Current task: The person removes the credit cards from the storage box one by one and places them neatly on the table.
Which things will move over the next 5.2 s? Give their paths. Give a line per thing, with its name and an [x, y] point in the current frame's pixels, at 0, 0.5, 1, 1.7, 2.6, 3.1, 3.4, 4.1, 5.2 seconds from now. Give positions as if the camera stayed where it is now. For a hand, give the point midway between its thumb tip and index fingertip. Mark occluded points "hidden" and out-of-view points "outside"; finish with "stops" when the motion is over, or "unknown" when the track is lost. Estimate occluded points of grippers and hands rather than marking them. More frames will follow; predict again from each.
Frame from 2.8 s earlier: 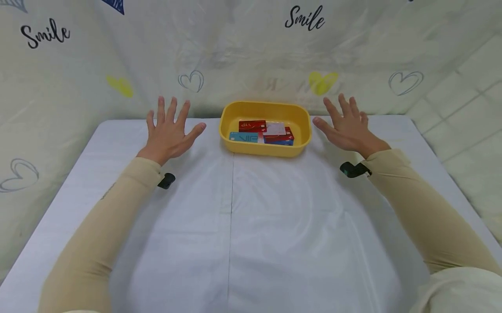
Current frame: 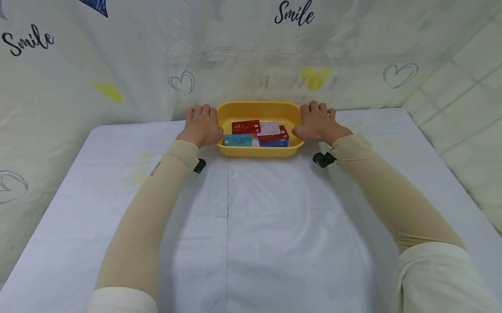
yellow plastic storage box: [260, 130] [260, 134] [259, 136] [258, 140] [257, 145] [257, 149] [257, 150] [257, 151] [258, 156]
teal VIP card: [238, 141] [237, 144] [236, 147] [235, 151] [234, 156] [233, 160] [233, 162] [233, 165] [233, 170]
left hand: [221, 121] [221, 125] [220, 129] [218, 133] [217, 138] [216, 143] [215, 144] [216, 148] [216, 153]
right hand: [307, 121] [305, 123] [305, 125] [304, 128] [304, 132] [305, 136] [305, 136] [305, 138] [306, 143]

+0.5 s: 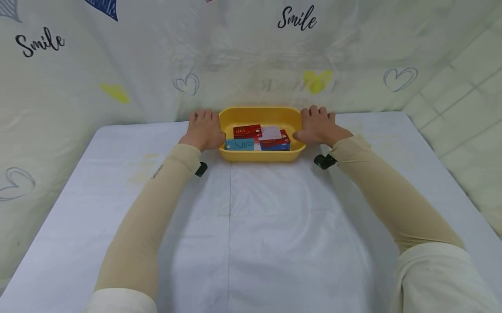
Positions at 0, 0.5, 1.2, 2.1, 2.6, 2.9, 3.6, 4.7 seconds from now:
yellow plastic storage box: [262, 135] [261, 137] [260, 141] [260, 146] [259, 149] [259, 150] [259, 152] [260, 157]
teal VIP card: [240, 144] [239, 148] [238, 152] [237, 157] [236, 161] [236, 162] [235, 165] [236, 170]
left hand: [224, 126] [223, 130] [222, 134] [220, 139] [219, 143] [219, 145] [219, 148] [219, 153]
right hand: [307, 125] [306, 127] [306, 130] [306, 134] [306, 137] [307, 138] [307, 139] [308, 144]

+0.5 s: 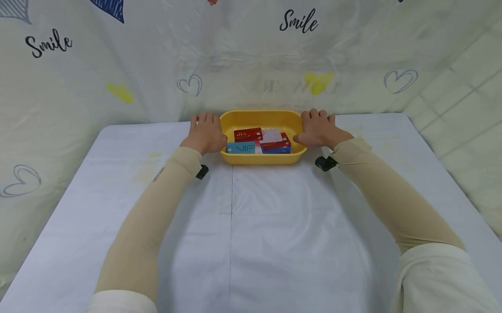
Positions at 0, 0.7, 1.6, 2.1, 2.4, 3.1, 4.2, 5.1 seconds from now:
yellow plastic storage box: [263, 137] [262, 141] [262, 146] [261, 149] [261, 150] [261, 152] [262, 156] [262, 161]
teal VIP card: [241, 148] [240, 152] [239, 156] [238, 160] [238, 162] [237, 164] [238, 169] [238, 173]
left hand: [225, 130] [224, 134] [223, 139] [222, 143] [221, 144] [222, 148] [222, 153] [222, 158]
right hand: [307, 128] [307, 130] [307, 134] [308, 138] [308, 138] [308, 140] [309, 144] [310, 148]

